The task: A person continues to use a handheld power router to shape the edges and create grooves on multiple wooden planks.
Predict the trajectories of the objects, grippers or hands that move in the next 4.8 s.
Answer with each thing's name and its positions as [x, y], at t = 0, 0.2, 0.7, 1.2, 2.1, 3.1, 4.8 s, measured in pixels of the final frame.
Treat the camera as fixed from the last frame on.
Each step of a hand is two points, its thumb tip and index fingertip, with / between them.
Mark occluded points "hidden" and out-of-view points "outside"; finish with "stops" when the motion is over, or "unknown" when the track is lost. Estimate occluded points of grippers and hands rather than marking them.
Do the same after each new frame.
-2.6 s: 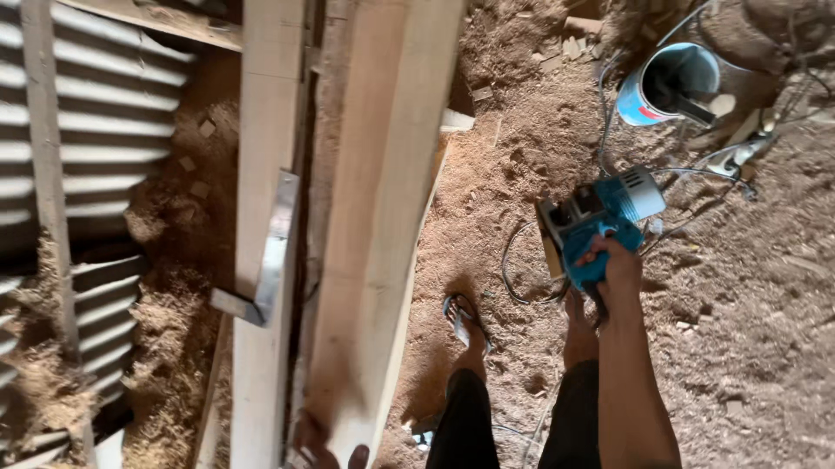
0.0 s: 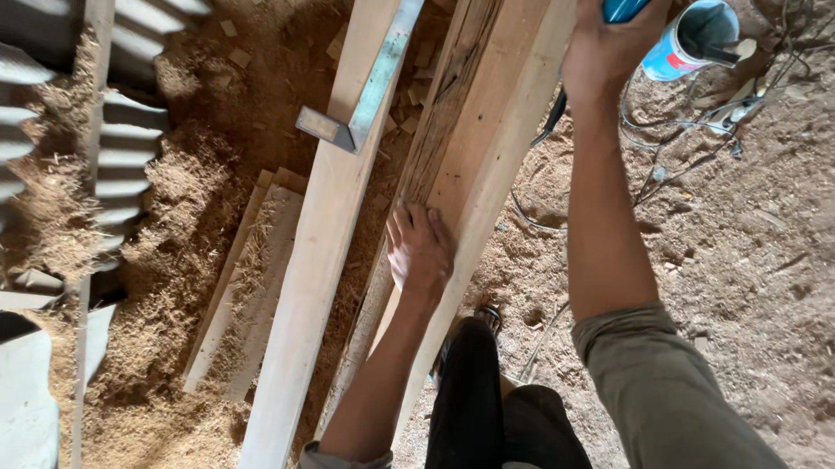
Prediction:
blue and grey power router: hidden [597, 53] [537, 205] [530, 228] [478, 321] hidden hidden
long two-tone grooved wooden plank: [472, 176] [463, 180] [450, 257] [421, 314] [398, 356] [402, 360] outside
left hand: [433, 218]/[425, 218] [432, 213]/[423, 215] [435, 212]/[430, 204] [347, 454]/[342, 438] outside/[336, 461] [418, 435]/[367, 388] outside

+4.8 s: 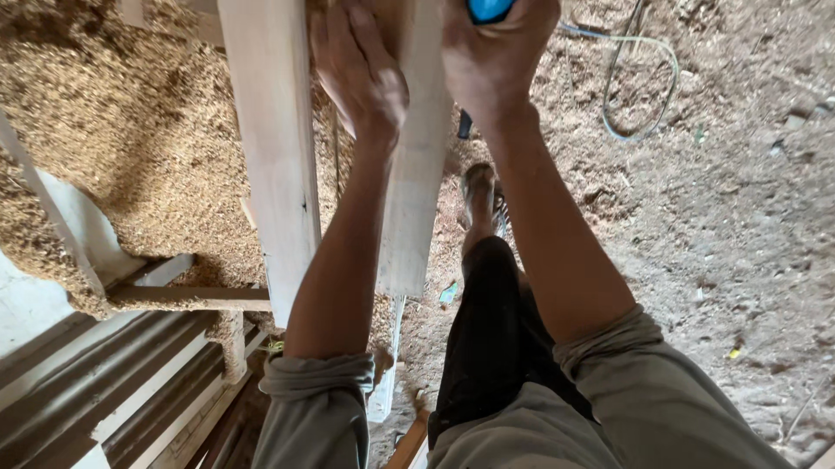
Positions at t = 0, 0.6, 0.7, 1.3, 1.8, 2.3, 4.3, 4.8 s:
blue and grey power router: hidden [473, 98] [461, 109] [471, 177] [501, 175] [495, 160] outside hidden
long two-tone grooved wooden plank: [415, 117] [402, 143] [396, 147] [393, 214] [375, 175] [376, 142] outside outside
left hand: [351, 21]/outside [358, 164]/[361, 158] [355, 160]/[362, 156] [349, 175]/[371, 167] [345, 180]/[364, 167] [352, 187]/[365, 162] [372, 197]/[354, 182] [374, 194]/[351, 180]

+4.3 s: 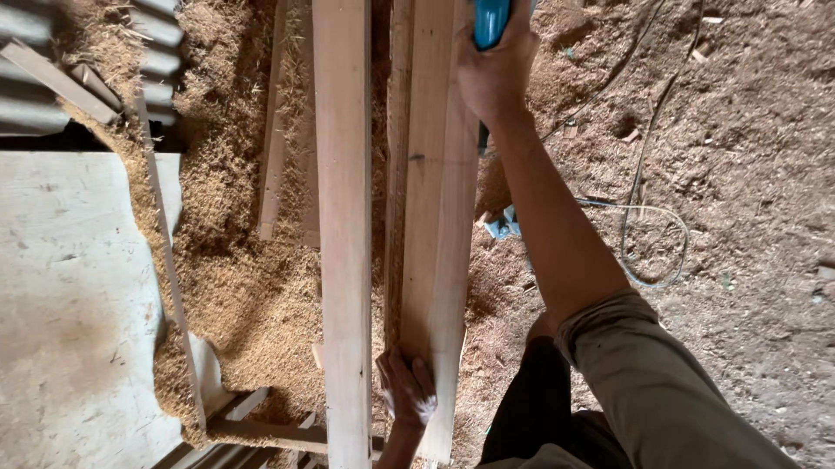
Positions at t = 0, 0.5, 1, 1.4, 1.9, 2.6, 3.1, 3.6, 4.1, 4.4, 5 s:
blue and grey power router: [491, 20] outside outside outside outside hidden hidden outside outside outside outside
long two-tone grooved wooden plank: [438, 182] [441, 114] [459, 25] outside outside outside outside outside outside outside outside
left hand: [416, 369]/[403, 354] [417, 366]/[401, 351] outside outside outside outside unknown
right hand: [465, 22]/[479, 10] outside outside outside outside unknown

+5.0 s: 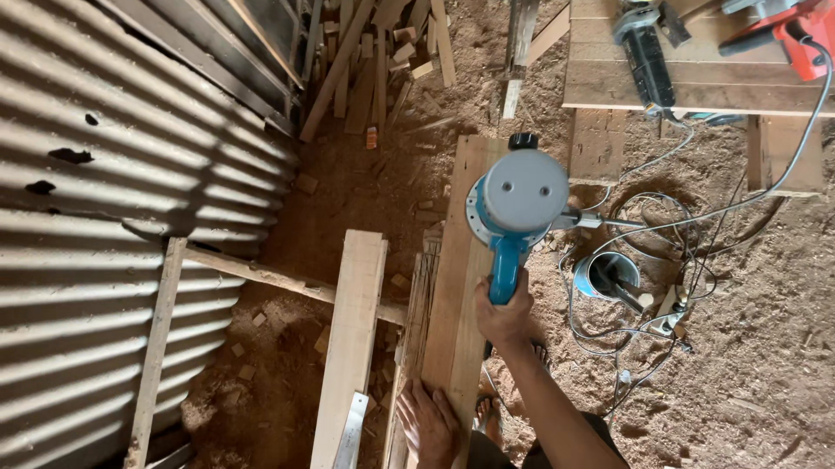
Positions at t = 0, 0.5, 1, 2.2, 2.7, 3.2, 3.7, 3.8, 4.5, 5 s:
blue and grey power router: [519, 205] [518, 191] [572, 192] [694, 410] [668, 441] [693, 438] [673, 398] [666, 401] [642, 404] [652, 443]
long two-tone grooved wooden plank: [457, 319] [453, 328] [450, 342] [428, 431] outside outside outside outside outside outside
left hand: [437, 397]/[417, 386] [437, 392]/[416, 374] [441, 394]/[415, 382] outside outside outside outside outside outside outside
right hand: [483, 288]/[495, 284] [484, 274]/[502, 257] [584, 291]/[605, 264] [698, 432]/[712, 436] [676, 436]/[687, 461] [701, 436]/[707, 447] [669, 393]/[682, 413] [658, 395]/[673, 413] [641, 390]/[653, 398] [651, 432]/[657, 445]

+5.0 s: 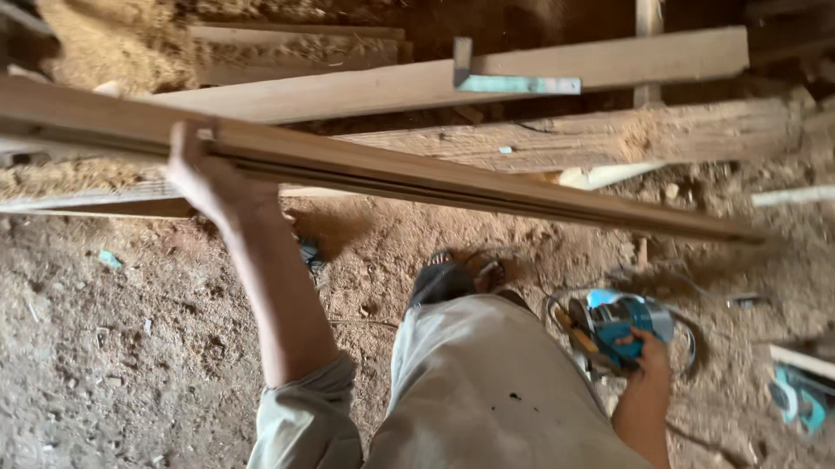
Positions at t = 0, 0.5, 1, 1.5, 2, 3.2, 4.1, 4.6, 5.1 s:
blue and grey power router: [621, 328] [616, 316] [602, 292] [594, 288] [578, 299] [729, 175] [739, 166] [812, 160] [795, 161]
long two-tone grooved wooden plank: [339, 163] [391, 172] [406, 169] [436, 161] [452, 165] [496, 170] [507, 160] [551, 157] [580, 153]
left hand: [219, 133]/[181, 161] [218, 142]/[213, 152] [261, 157]/[255, 170] [265, 154]/[250, 148] [341, 203]/[328, 148] [374, 214]/[378, 147] [345, 166]/[336, 146] [451, 149]/[438, 145] [505, 143]/[499, 129]
right hand: [630, 327]/[626, 331] [627, 305]/[619, 321] [611, 289]/[603, 301] [599, 286]/[590, 296] [577, 303]/[571, 312] [704, 179]/[747, 203] [708, 165]/[736, 172] [698, 164]/[709, 176] [689, 156]/[691, 169]

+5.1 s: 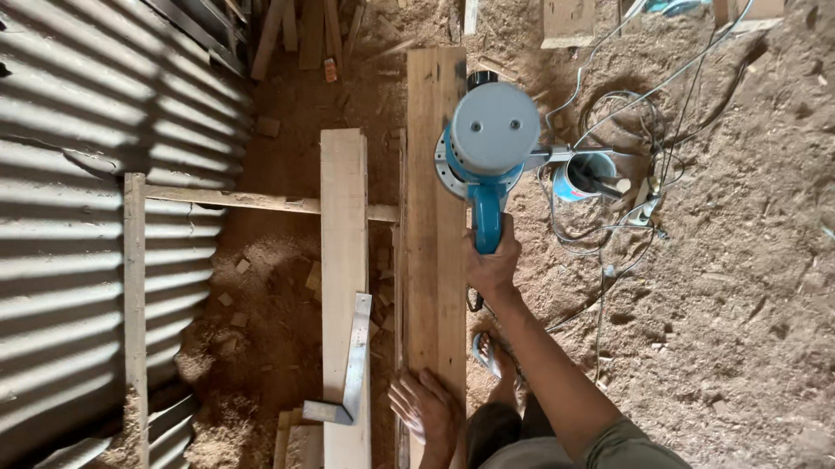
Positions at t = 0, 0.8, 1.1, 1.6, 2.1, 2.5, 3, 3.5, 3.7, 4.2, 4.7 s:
blue and grey power router: [488, 143] [478, 147] [473, 148] [471, 190] [475, 269] [478, 312] [476, 395] [486, 456] outside outside outside
long two-tone grooved wooden plank: [437, 287] [435, 304] [433, 316] [433, 342] [436, 372] [442, 409] outside outside outside outside outside
left hand: [423, 382]/[405, 378] [420, 380]/[404, 373] [420, 379]/[403, 371] [420, 373]/[405, 367] [421, 367]/[409, 358] [418, 371]/[409, 358] [416, 428]/[412, 404] outside outside outside outside
right hand: [468, 237]/[483, 237] [453, 243]/[470, 221] [452, 242]/[471, 218] [452, 245]/[466, 233] [455, 298]/[469, 292] [459, 361]/[471, 354] [461, 432]/[475, 430] [463, 466]/[483, 459] outside outside outside

